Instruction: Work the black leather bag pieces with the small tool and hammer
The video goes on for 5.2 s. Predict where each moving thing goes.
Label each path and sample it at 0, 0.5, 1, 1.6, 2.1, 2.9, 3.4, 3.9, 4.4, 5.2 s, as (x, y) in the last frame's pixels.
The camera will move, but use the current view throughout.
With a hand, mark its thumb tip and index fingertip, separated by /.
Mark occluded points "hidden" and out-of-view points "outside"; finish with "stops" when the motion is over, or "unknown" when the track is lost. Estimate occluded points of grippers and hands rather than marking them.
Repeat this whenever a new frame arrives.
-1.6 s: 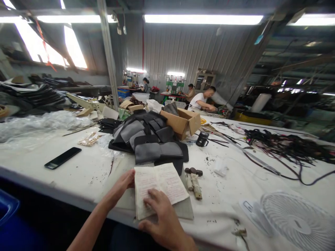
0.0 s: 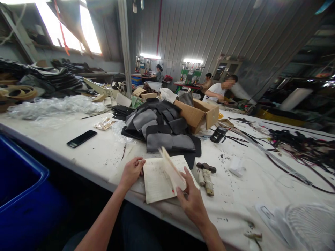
paper notebook: (167, 178) (167, 178) (167, 180) (163, 183) (161, 185) stops
white pen with red tip: (173, 188) (170, 178) (185, 175) (189, 161) (180, 167) stops
left hand: (145, 160)/(144, 161) (147, 164)/(144, 161) (151, 167)/(155, 158) (178, 216)/(180, 188) (181, 206)/(181, 182) (181, 211)/(181, 180) stops
right hand: (178, 188)/(185, 168) (171, 181)/(169, 176) (184, 173)/(180, 169) (183, 160)/(183, 163) (176, 167)/(176, 171) stops

